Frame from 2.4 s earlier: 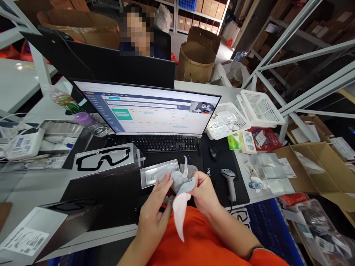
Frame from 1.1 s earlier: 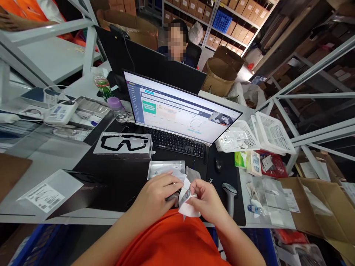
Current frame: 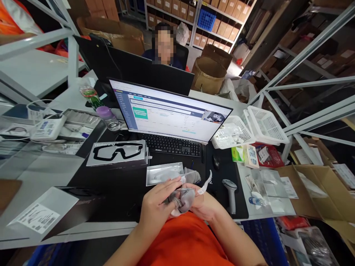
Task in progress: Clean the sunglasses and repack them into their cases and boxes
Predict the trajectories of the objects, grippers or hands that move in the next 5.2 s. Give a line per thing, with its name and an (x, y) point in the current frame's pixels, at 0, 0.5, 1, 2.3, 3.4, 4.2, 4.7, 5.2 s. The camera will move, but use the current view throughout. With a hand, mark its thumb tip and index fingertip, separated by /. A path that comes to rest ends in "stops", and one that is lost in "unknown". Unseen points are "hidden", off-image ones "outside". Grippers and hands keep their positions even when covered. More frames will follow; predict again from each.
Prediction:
clear-framed sunglasses: (181, 195) (181, 200) (172, 190) (178, 189) (178, 187) (176, 183) (174, 184) (172, 187)
light grey cleaning cloth: (186, 199) (184, 206) (184, 191) (187, 191) (211, 181) (183, 189) (180, 181) (205, 181)
left hand: (172, 192)/(182, 183) (177, 196)/(184, 187) (169, 191)/(172, 181) (179, 195)/(181, 179) (167, 187)/(171, 176) (163, 193)/(172, 176) (167, 189)/(171, 176) (166, 190)/(168, 179)
right hand: (180, 205)/(183, 196) (178, 212)/(190, 199) (190, 186)/(193, 186) (182, 197)/(184, 191) (212, 180)/(216, 182) (179, 208)/(163, 207) (183, 194)/(171, 191) (208, 178)/(209, 175)

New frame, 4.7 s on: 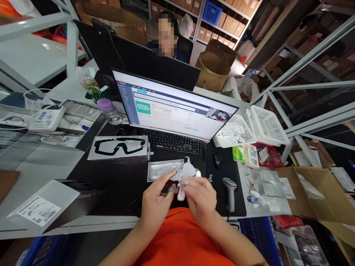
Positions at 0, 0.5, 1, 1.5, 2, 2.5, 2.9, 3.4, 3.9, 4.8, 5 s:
clear-framed sunglasses: (179, 182) (177, 185) (181, 183) (180, 182) (184, 187) (185, 187) (189, 189) (189, 187) (188, 187) (188, 183) (187, 182)
light grey cleaning cloth: (185, 179) (208, 180) (223, 181) (190, 191) (186, 190) (188, 196) (202, 197) (196, 196) (191, 196) (194, 194) (193, 192)
left hand: (171, 187)/(176, 173) (170, 187)/(172, 176) (174, 187)/(175, 176) (175, 189)/(176, 174) (180, 192)/(180, 176) (177, 195)/(183, 174) (180, 196)/(186, 177) (178, 193)/(184, 175) (178, 191)/(184, 174) (177, 190)/(186, 176) (176, 188)/(185, 175)
right hand: (188, 193)/(177, 189) (212, 177)/(212, 173) (233, 177)/(232, 180) (201, 189)/(197, 184) (188, 193)/(185, 188) (189, 191)/(186, 189) (198, 187)/(197, 182) (199, 188)/(198, 187) (197, 193)/(198, 193) (197, 182)/(204, 187) (193, 184)/(200, 186)

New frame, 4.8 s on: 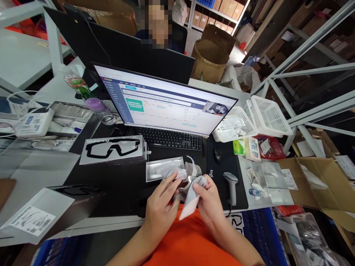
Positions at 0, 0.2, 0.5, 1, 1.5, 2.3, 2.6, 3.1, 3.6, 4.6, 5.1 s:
clear-framed sunglasses: (185, 185) (184, 183) (180, 185) (175, 189) (172, 193) (176, 169) (184, 177) (187, 181) (183, 178) (177, 186) (172, 188)
light grey cleaning cloth: (192, 196) (190, 193) (187, 195) (215, 174) (190, 198) (186, 186) (186, 197) (200, 188) (182, 195) (200, 175) (181, 174)
left hand: (174, 192)/(183, 178) (173, 190)/(181, 177) (170, 191)/(179, 178) (162, 189)/(172, 177) (168, 191)/(174, 180) (170, 204)/(168, 180) (174, 197)/(179, 181) (173, 198)/(183, 194) (171, 195)/(179, 192) (172, 194)/(173, 192) (170, 195)/(172, 193)
right hand: (194, 184)/(203, 187) (190, 186)/(198, 186) (184, 188)/(196, 189) (227, 167)/(224, 169) (187, 210)/(196, 204) (185, 196)/(193, 197) (180, 204)/(192, 213) (198, 187)/(210, 190) (176, 201)/(189, 209) (206, 184)/(203, 178) (187, 186)/(177, 182)

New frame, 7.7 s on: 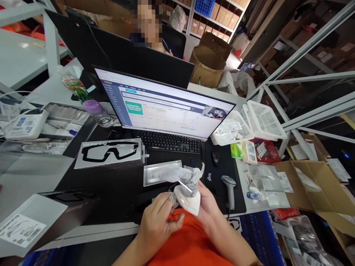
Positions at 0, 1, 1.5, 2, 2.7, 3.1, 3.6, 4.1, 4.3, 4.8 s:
clear-framed sunglasses: (180, 192) (177, 193) (179, 187) (182, 187) (176, 194) (178, 192) (174, 195) (165, 193) (172, 192) (170, 191)
light grey cleaning cloth: (189, 194) (188, 208) (189, 191) (188, 188) (187, 207) (208, 176) (177, 176) (185, 203) (194, 197) (183, 192)
left hand: (181, 209)/(178, 206) (178, 207)/(175, 201) (178, 202)/(174, 198) (176, 204)/(176, 200) (173, 209)/(173, 209) (173, 203)/(173, 198) (169, 203)/(172, 199) (165, 197)/(164, 192) (166, 196)/(166, 192) (170, 200)/(167, 195)
right hand: (191, 182)/(188, 181) (190, 218)/(198, 220) (199, 193)/(190, 186) (199, 176)/(193, 175) (194, 221)/(200, 217) (210, 188)/(209, 183) (184, 198)/(172, 192) (194, 208)/(187, 206) (203, 188)/(203, 185) (193, 183)/(191, 178)

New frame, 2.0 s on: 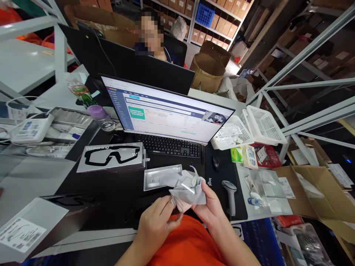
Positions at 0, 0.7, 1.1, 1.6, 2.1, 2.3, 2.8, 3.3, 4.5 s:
clear-framed sunglasses: (182, 192) (176, 199) (178, 197) (174, 200) (165, 198) (172, 197) (171, 196) (167, 198) (170, 193)
light grey cleaning cloth: (189, 193) (188, 212) (208, 181) (177, 181) (185, 209) (194, 202) (183, 197) (175, 202) (173, 204)
left hand: (177, 209)/(176, 205) (174, 214)/(173, 214) (173, 208)/(173, 203) (170, 208)/(172, 204) (165, 202)/(164, 197) (166, 200)/(167, 197) (171, 205)/(167, 200) (168, 206)/(165, 201) (162, 205)/(169, 195)
right hand: (200, 181)/(193, 180) (194, 227)/(200, 222) (210, 193)/(209, 188) (185, 203)/(172, 197) (194, 213)/(188, 211) (204, 193)/(203, 190) (194, 188)/(191, 182) (185, 203)/(172, 212) (172, 203)/(179, 202)

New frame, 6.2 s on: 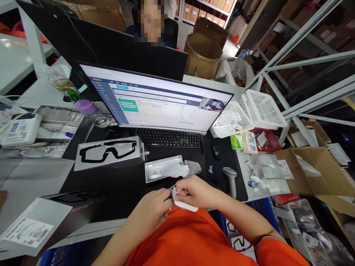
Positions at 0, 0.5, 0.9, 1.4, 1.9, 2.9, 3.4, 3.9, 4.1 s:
clear-framed sunglasses: (172, 192) (179, 194) (176, 189) (175, 189) (173, 184) (175, 183) (178, 187) (172, 187) (170, 187)
light grey cleaning cloth: (183, 201) (194, 190) (211, 172) (193, 192) (173, 197) (180, 190) (194, 175) (193, 182) (186, 183)
left hand: (162, 205)/(171, 208) (167, 202)/(175, 203) (162, 199)/(168, 197) (168, 196)/(170, 190) (161, 194)/(171, 182) (165, 200)/(177, 185) (168, 200)/(177, 188) (169, 195)/(171, 185) (171, 193)/(169, 183)
right hand: (176, 200)/(187, 197) (194, 196)/(201, 185) (214, 164)/(216, 168) (198, 183)/(201, 188) (168, 197)/(183, 197) (181, 177)/(194, 180) (197, 161)/(198, 168) (202, 170)/(199, 176) (194, 173)/(195, 180)

